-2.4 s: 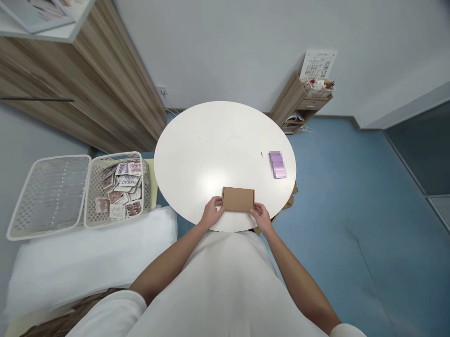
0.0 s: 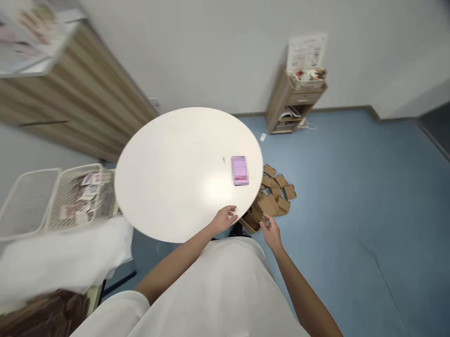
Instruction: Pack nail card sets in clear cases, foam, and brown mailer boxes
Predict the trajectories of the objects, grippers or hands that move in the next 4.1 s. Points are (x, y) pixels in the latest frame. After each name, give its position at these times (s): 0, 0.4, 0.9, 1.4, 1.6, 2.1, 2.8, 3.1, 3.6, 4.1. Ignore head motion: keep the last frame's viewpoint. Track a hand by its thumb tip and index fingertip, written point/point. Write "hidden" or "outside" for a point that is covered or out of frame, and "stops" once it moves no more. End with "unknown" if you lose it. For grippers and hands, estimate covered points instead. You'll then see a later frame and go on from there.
white card of press-on nails: hidden hidden hidden hidden hidden (87, 194) (89, 200) (73, 203) (48, 242) (79, 253)
left hand: (236, 216)/(236, 209) (162, 225)/(163, 217) (77, 263)/(80, 253) (51, 252)/(54, 244) (54, 228)/(57, 222) (88, 204)/(88, 200) (93, 207)/(92, 204) (74, 212)/(72, 206) (42, 251)/(40, 239) (70, 255)/(75, 237)
right hand: (261, 222)/(263, 214) (197, 220)/(199, 215) (96, 247)/(103, 240) (71, 225)/(81, 221) (80, 210)/(84, 205) (84, 209)/(82, 202) (91, 197)/(88, 193) (76, 201)/(76, 195) (56, 240)/(64, 231) (78, 265)/(94, 249)

